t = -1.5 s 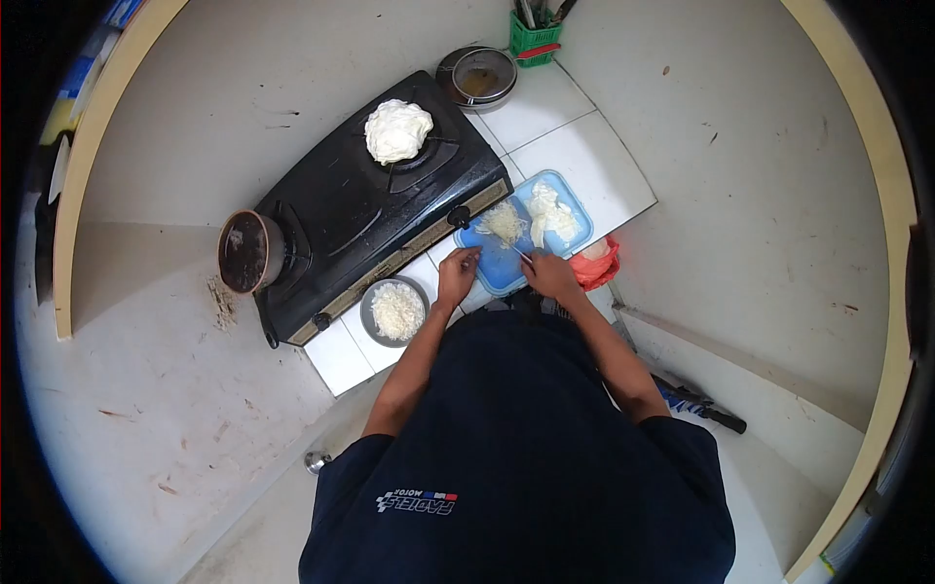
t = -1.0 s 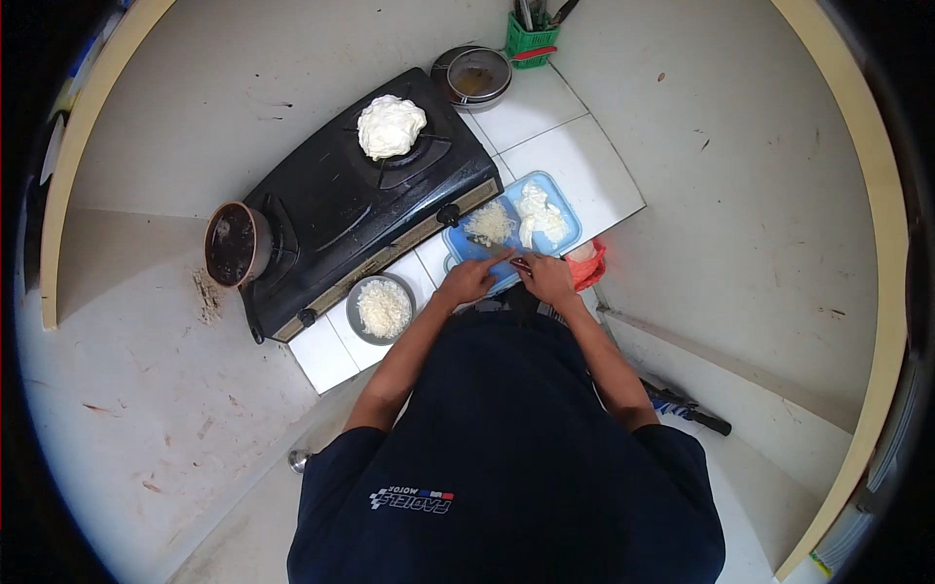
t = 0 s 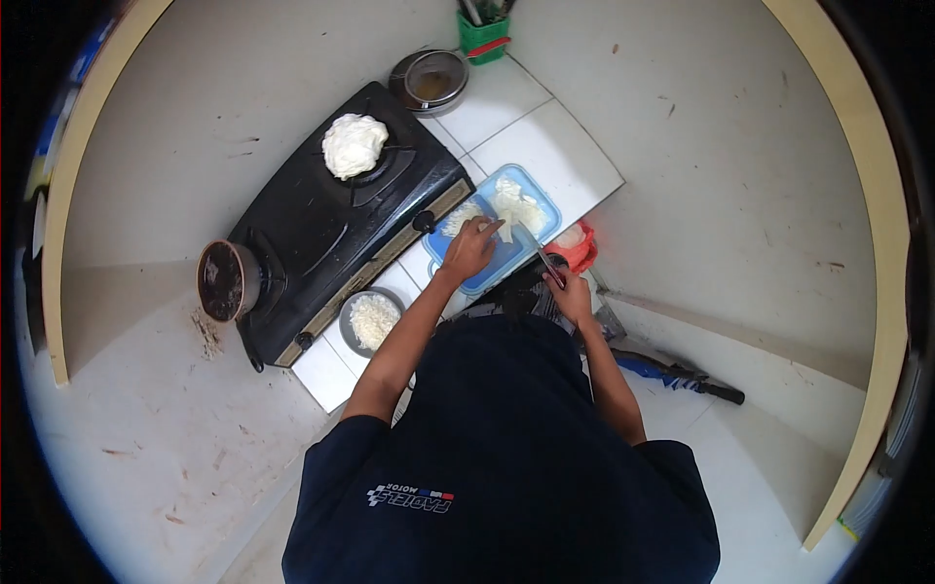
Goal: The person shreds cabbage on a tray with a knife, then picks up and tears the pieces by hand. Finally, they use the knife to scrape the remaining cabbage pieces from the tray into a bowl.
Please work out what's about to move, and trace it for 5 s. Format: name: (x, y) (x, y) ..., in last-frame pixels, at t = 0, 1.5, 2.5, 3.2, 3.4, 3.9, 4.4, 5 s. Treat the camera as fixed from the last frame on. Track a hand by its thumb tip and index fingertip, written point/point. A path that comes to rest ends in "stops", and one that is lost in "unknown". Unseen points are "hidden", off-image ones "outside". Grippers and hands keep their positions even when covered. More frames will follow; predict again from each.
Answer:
knife with dark red handle: (542, 255) (498, 218) (481, 195) stops
white cabbage leaf piece: (507, 226) (452, 232) (455, 218) (467, 216) (469, 218) (466, 218) (468, 226) (470, 230)
left hand: (493, 243)/(503, 221) (446, 231)/(436, 223) (449, 225)/(442, 201) (469, 221)/(458, 206) (473, 226)/(461, 208) (472, 228)/(458, 202) (472, 235)/(462, 211) (467, 233)/(464, 224)
right hand: (547, 276)/(553, 273) (505, 240)/(509, 227) (476, 218)/(472, 218) (480, 229)/(480, 220) (482, 231)/(480, 224) (487, 225)/(488, 216) (484, 225)/(480, 218) (485, 229)/(488, 218)

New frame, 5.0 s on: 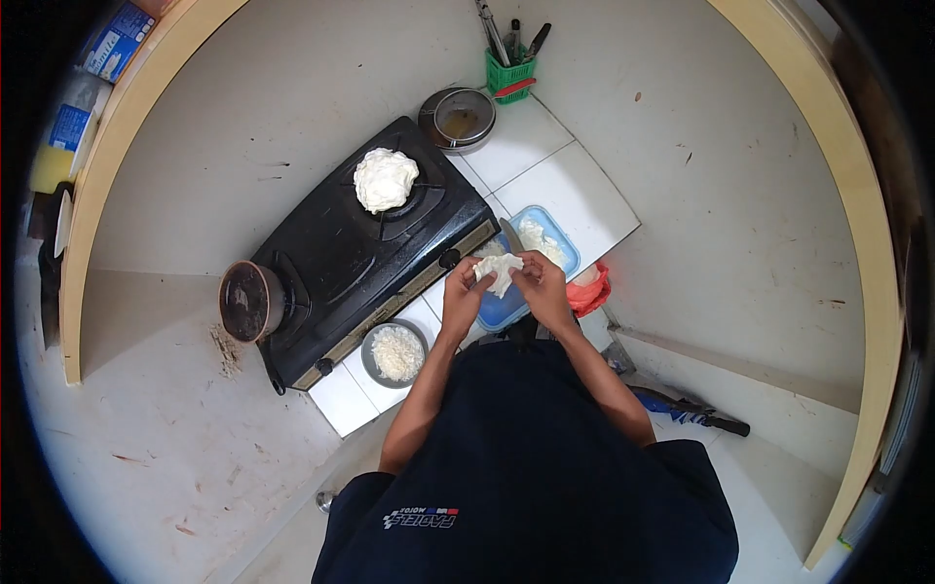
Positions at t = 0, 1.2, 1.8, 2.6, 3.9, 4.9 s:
white cabbage leaf piece: (498, 272) (492, 273) (500, 282) (527, 271) (549, 264) (499, 274)
left hand: (496, 275)/(493, 266) (492, 284)/(487, 274) (498, 289)/(493, 281) (488, 295)/(481, 286) (510, 272)/(509, 261) (494, 283)/(493, 276)
right hand: (513, 272)/(515, 261) (504, 282)/(512, 263) (504, 285)/(506, 277) (520, 274)/(523, 263) (536, 267)/(543, 260) (509, 264)/(503, 259)

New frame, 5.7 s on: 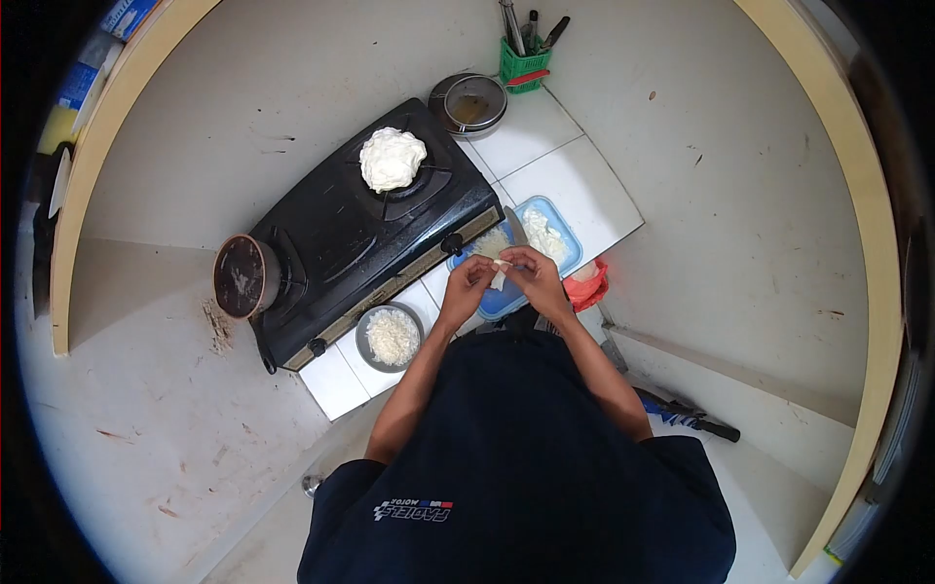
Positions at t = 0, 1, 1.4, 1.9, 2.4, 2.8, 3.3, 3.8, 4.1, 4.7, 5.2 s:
knife with dark red handle: (517, 231) (517, 231) (517, 231) (517, 231) (517, 231) (532, 259) (533, 270) (527, 282) (519, 291) (528, 293) (531, 291)
white cabbage leaf piece: (500, 269) (501, 268) (500, 269) (501, 270) (487, 274) (480, 279) (477, 280) (482, 284) (481, 283) (489, 289) (480, 286)
left hand: (496, 267)/(498, 267) (497, 267)/(499, 261) (494, 270)/(494, 260) (495, 271)/(498, 267) (491, 280)/(490, 278) (484, 285)/(480, 277) (477, 282)/(477, 273) (479, 290)/(480, 288) (479, 286)/(479, 283) (491, 290)/(487, 284) (481, 283)/(479, 281)
right hand: (503, 266)/(502, 258) (506, 269)/(504, 262) (504, 270)/(503, 266) (505, 276)/(504, 264) (536, 274)/(543, 265) (531, 283)/(541, 263) (546, 291)/(552, 273) (548, 304)/(549, 287) (540, 307)/(538, 296) (544, 297)/(544, 290) (537, 298)/(541, 293)

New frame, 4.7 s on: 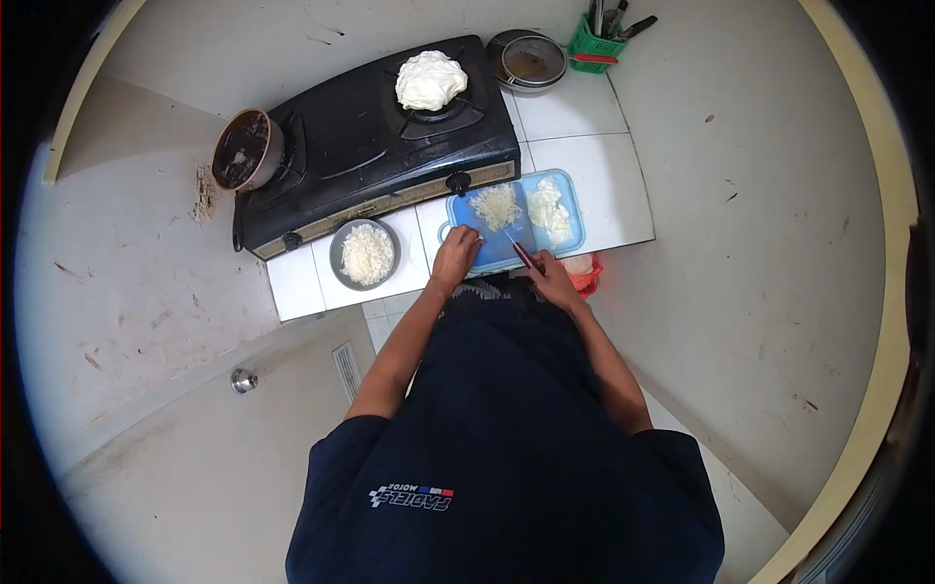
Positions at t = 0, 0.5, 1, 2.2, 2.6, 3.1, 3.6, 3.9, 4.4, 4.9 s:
knife with dark red handle: (514, 244) (517, 242) (513, 251) (498, 252) stops
right hand: (530, 269)/(533, 262) (523, 266)/(529, 263) (515, 274)/(524, 267) (505, 272)/(517, 270) (500, 271)/(512, 269) stops

